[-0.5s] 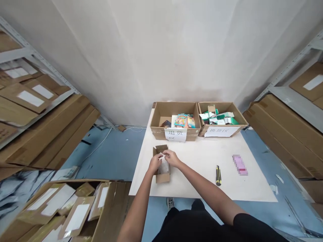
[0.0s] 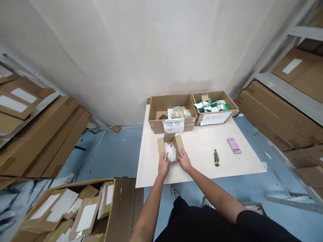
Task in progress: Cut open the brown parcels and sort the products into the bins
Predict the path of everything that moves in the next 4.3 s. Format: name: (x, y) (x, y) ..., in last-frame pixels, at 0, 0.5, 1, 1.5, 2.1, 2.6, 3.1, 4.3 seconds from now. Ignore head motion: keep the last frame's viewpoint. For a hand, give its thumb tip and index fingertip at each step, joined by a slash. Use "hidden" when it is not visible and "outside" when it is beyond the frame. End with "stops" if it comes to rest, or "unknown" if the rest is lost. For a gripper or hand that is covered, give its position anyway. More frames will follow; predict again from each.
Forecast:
open brown carton with white wrapping: (171, 149) (236, 153) (296, 223) (269, 221) stops
small brown parcel with white label: hidden hidden hidden hidden hidden outside (72, 229) (74, 238)
right hand: (179, 161)/(178, 161) (273, 189)/(270, 186) outside outside (197, 179)/(194, 169) (97, 239)/(84, 233) (88, 222)/(78, 220) (99, 214)/(76, 223)

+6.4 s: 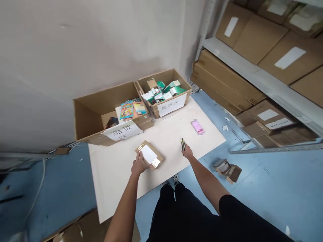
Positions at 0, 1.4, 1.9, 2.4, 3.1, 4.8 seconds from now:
yellow and black utility knife: (183, 145) (153, 160) (168, 154) (163, 143) (172, 156) (168, 155)
left hand: (151, 165)/(142, 151) (154, 166)/(144, 151) (154, 165)/(146, 151) (155, 168)/(147, 161) (159, 160)/(157, 151) (151, 156)/(148, 148)
right hand: (183, 150)/(186, 144) (155, 167)/(152, 157) (169, 160)/(169, 151) (159, 152)/(165, 140) (170, 155)/(173, 156) (161, 158)/(167, 156)

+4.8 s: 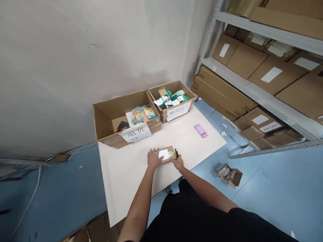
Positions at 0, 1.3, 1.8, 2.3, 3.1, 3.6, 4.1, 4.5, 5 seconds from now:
yellow and black utility knife: (177, 155) (180, 159) (178, 158) (179, 160) (177, 144) (175, 154) (171, 154) (169, 158) (156, 148)
left hand: (162, 156)/(158, 148) (164, 162)/(158, 154) (163, 162)/(158, 154) (164, 162)/(159, 154) (165, 163)/(161, 157) (154, 169)/(153, 162) (161, 167)/(155, 159) (161, 160)/(153, 152) (163, 162)/(156, 149)
right hand: (170, 157)/(175, 156) (176, 154)/(179, 156) (174, 154)/(177, 157) (175, 157)/(179, 160) (172, 147)/(176, 147) (173, 149)/(173, 153) (167, 150)/(168, 154) (165, 154)/(165, 156) (157, 149)/(155, 145)

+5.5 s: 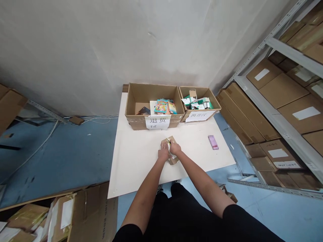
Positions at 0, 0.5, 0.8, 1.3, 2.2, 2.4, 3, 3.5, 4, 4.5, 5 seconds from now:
small brown parcel with white label: (171, 151) (173, 150) (174, 149) (179, 148) (179, 148) (180, 147) (186, 148) (181, 149) (181, 149) (184, 149) (180, 153)
yellow and black utility knife: (169, 143) (184, 165) (189, 155) (197, 147) (201, 152) (192, 152) (197, 145) (200, 149) (200, 154) (202, 156) (191, 140)
left hand: (171, 157)/(168, 143) (172, 157)/(168, 143) (174, 155)/(168, 145) (181, 154)/(179, 148) (181, 152)/(178, 145) (178, 150)/(174, 143) (184, 154)/(187, 145) (183, 155)/(181, 147) (184, 155)/(180, 147) (183, 152)/(180, 142) (181, 156)/(171, 152)
right hand: (170, 148)/(170, 141) (186, 170)/(183, 163) (185, 157)/(190, 152) (194, 143)/(193, 144) (196, 148)/(197, 152) (188, 148)/(190, 149) (193, 148)/(196, 144) (196, 144)/(196, 147) (196, 150)/(198, 154) (197, 152)/(198, 154) (185, 147)/(189, 144)

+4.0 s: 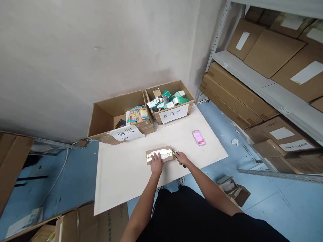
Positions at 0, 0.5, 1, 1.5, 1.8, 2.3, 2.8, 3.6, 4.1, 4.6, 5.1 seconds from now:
small brown parcel with white label: (159, 155) (162, 155) (158, 160) (157, 160) (159, 160) (159, 160) (157, 159) (158, 159) (161, 160) (153, 163) (149, 156)
yellow and black utility knife: (178, 157) (181, 159) (168, 144) (186, 154) (194, 155) stops
green and white product box: hidden hidden hidden hidden hidden (157, 160) (157, 160) (157, 160) (157, 160) (157, 160) (146, 161)
left hand: (163, 162)/(159, 153) (160, 158)/(157, 148) (159, 163)/(150, 160) (157, 161)/(149, 158) (157, 161)/(150, 159) (152, 161)/(152, 164) (149, 164)/(149, 163) (159, 172)/(158, 177) (164, 172)/(163, 169) (155, 177)/(153, 176) (149, 172)/(149, 172)
right hand: (174, 153)/(176, 157) (176, 155)/(178, 157) (163, 152)/(168, 148) (185, 150)/(187, 146) (166, 154)/(170, 148) (160, 155)/(163, 146) (161, 160)/(161, 147) (162, 152)/(156, 145) (163, 149)/(157, 142) (155, 153)/(152, 145) (146, 158)/(144, 151)

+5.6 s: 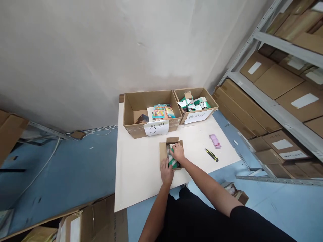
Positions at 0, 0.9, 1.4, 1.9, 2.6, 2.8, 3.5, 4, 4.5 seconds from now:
small brown parcel with white label: (172, 154) (165, 155) (150, 153) (152, 154) stops
green and white product box: (173, 157) (166, 152) (180, 145) (182, 149) (182, 148) (181, 146) (180, 150) (185, 151) (195, 156)
white bottle with silver cap: hidden hidden hidden hidden hidden hidden (181, 149) (194, 136) (190, 134)
left hand: (173, 170)/(173, 166) (165, 167)/(167, 165) (152, 168)/(153, 169) (164, 159)/(166, 152) (177, 140)/(172, 136) (180, 149)/(179, 141) (181, 155)/(181, 145) (185, 150)/(178, 135) (196, 129)/(181, 110)
right hand: (170, 150)/(172, 149) (165, 147)/(165, 139) (181, 142)/(182, 135) (182, 152)/(185, 141) (183, 151)/(183, 145) (184, 149)/(184, 142) (181, 153)/(181, 147) (192, 133)/(195, 128) (190, 140)/(188, 121)

